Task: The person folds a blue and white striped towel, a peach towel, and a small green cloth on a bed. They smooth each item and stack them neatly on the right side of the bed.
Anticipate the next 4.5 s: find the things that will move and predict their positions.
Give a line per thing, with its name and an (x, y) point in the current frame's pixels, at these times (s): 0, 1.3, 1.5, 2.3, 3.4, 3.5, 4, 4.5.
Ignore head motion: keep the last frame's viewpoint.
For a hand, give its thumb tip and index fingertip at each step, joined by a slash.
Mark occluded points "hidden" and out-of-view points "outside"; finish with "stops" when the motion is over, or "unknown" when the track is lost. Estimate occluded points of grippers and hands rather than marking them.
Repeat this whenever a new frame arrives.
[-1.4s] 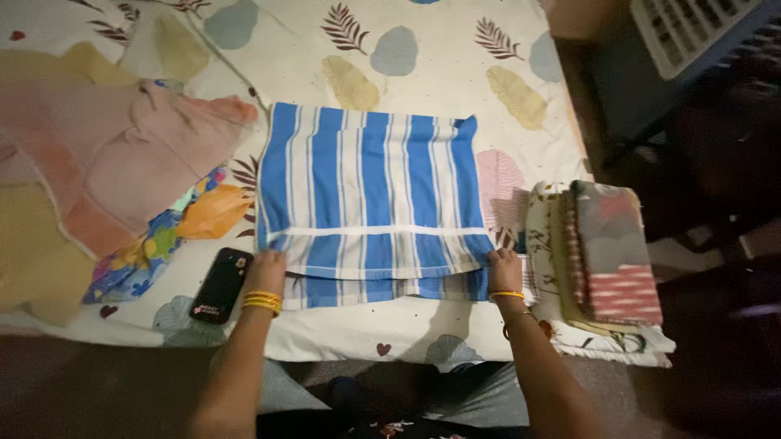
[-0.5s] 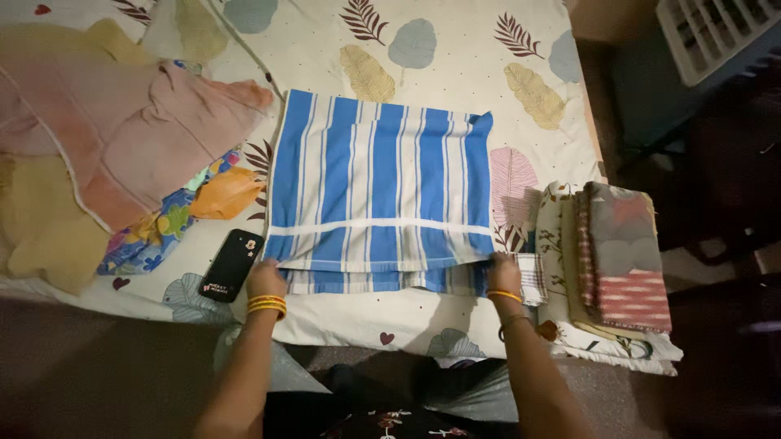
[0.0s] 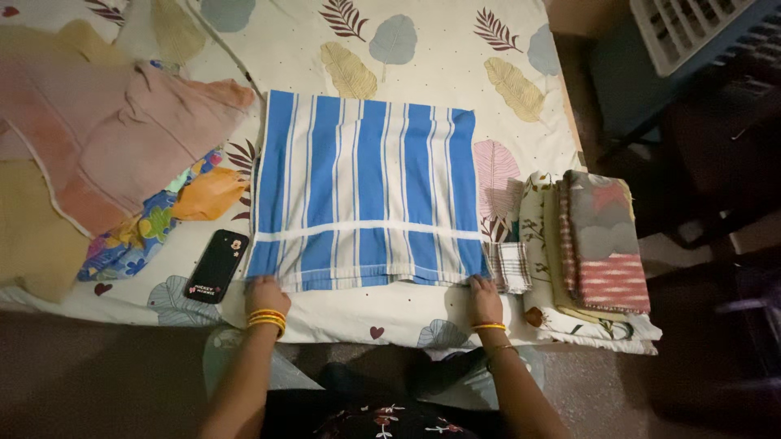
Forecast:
blue and white striped towel: (367, 193) (371, 173) (377, 155) (370, 214) (364, 191) (363, 190) (362, 237) (367, 222)
left hand: (280, 290)/(271, 281) (218, 189)/(221, 191) (177, 156)/(180, 151) outside (206, 246)/(218, 237) (197, 244)/(206, 231) (159, 298)/(164, 281) (213, 192)/(209, 186)
right hand: (474, 288)/(470, 277) (511, 208)/(508, 210) (591, 161)/(594, 159) (596, 28)/(591, 30) (519, 242)/(513, 238) (532, 234)/(528, 231) (588, 284)/(581, 269) (505, 172)/(510, 163)

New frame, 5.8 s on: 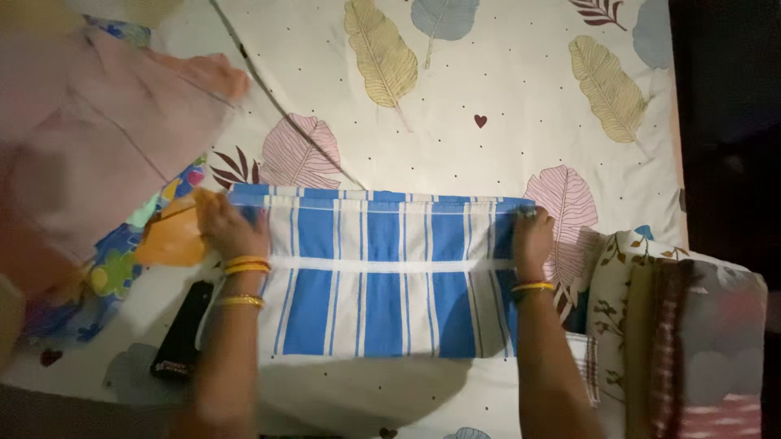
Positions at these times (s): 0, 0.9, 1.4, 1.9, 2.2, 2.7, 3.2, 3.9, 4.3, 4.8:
blue and white striped towel: (379, 273) (378, 296) (372, 282) (384, 280) (387, 287) (450, 295) (450, 292) (454, 292) (456, 287) (433, 297)
left hand: (263, 208)/(219, 190) (369, 350)/(356, 312) (295, 350)/(262, 315) (234, 318)/(245, 313) (242, 273)/(257, 265) (499, 354)/(487, 307) (400, 378)/(400, 339) (413, 388)/(419, 352) (397, 336)/(371, 320) (370, 311)/(356, 290)
right hand: (523, 214)/(539, 209) (396, 345)/(410, 316) (470, 359)/(509, 333) (387, 364)/(393, 327) (358, 380)/(376, 338) (541, 339)/(502, 318) (493, 294)/(492, 300) (509, 284)/(515, 263) (504, 284)/(543, 268) (494, 305)/(517, 283)

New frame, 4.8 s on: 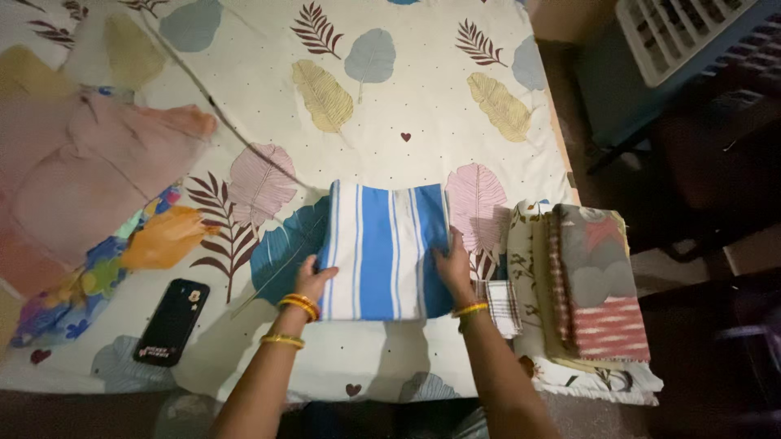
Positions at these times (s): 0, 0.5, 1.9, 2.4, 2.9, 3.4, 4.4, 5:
blue and white striped towel: (387, 252) (378, 267) (378, 277) (378, 269) stops
left hand: (336, 270)/(324, 259) (322, 298)/(301, 292) (293, 292)/(305, 299) (313, 265)/(313, 281) (323, 261)/(311, 271) (355, 255)/(341, 224) (358, 261)/(343, 224) (375, 315)/(372, 284)
right hand: (435, 251)/(452, 231) (460, 286)/(449, 283) (425, 290)/(438, 292) (423, 253)/(423, 261) (428, 260)/(436, 266) (414, 249)/(423, 238) (398, 244)/(414, 219) (379, 304)/(393, 274)

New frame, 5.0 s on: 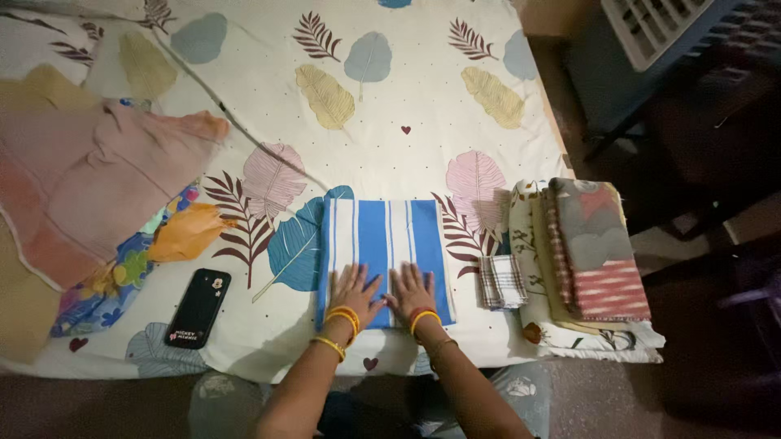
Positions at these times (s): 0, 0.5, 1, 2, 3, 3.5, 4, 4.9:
blue and white striped towel: (384, 262) (387, 267) (381, 269) (383, 303) (378, 262) (375, 276) (379, 277) (371, 274)
left hand: (384, 301)/(379, 274) (314, 304)/(327, 279) (310, 286)/(336, 262) (292, 330)/(326, 304) (322, 261)/(319, 278) (316, 274)/(312, 293) (378, 310)/(379, 282) (348, 272)/(329, 243)
right hand: (387, 294)/(398, 266) (448, 291)/(437, 272) (448, 279)/(425, 264) (463, 316)/(430, 298) (434, 262)/(439, 273) (439, 268)/(445, 280) (381, 302)/(381, 277) (382, 267)/(405, 241)

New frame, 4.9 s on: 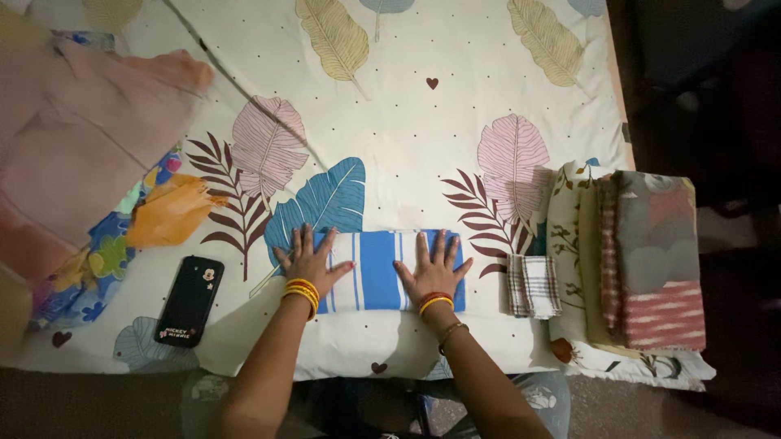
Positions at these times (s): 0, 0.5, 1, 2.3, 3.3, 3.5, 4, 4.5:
blue and white striped towel: (379, 270) (388, 273) (386, 272) (386, 275) (389, 271) (390, 265) (385, 259) (390, 246)
left hand: (354, 266)/(333, 228) (342, 268)/(300, 244) (329, 279)/(290, 274) (394, 286)/(382, 246) (339, 287)/(385, 270) (353, 295)/(387, 274) (351, 266)/(371, 252) (357, 276)/(352, 276)
right hand: (393, 264)/(423, 233) (399, 267)/(425, 236) (438, 276)/(473, 257) (440, 298)/(451, 277) (429, 345)/(408, 319) (447, 294)/(426, 268) (422, 286)/(396, 256) (417, 286)/(427, 255)

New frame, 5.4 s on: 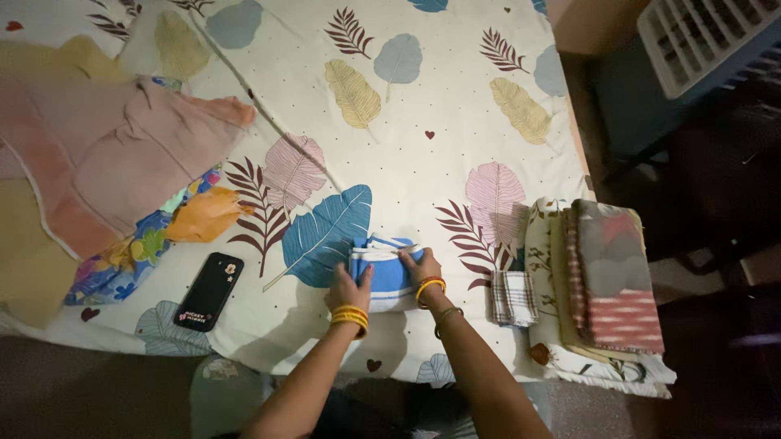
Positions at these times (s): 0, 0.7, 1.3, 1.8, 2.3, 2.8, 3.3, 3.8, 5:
blue and white striped towel: (387, 273) (390, 271) (391, 270) (390, 285) (393, 311) (396, 315) (551, 259) (607, 284) (617, 287)
left hand: (372, 265)/(346, 261) (398, 277)/(393, 244) (400, 272)/(395, 237) (354, 271)/(350, 274) (379, 293)/(375, 292) (379, 311)/(381, 310) (525, 286)/(527, 262) (581, 308)/(544, 270) (595, 348)/(564, 320)
right hand: (400, 253)/(421, 254) (399, 247)/(418, 244) (400, 243)/(419, 246) (411, 293)/(405, 276) (439, 318)/(430, 309) (415, 335)/(410, 317) (584, 293)/(588, 266) (633, 313)/(649, 297) (576, 249)/(596, 224)

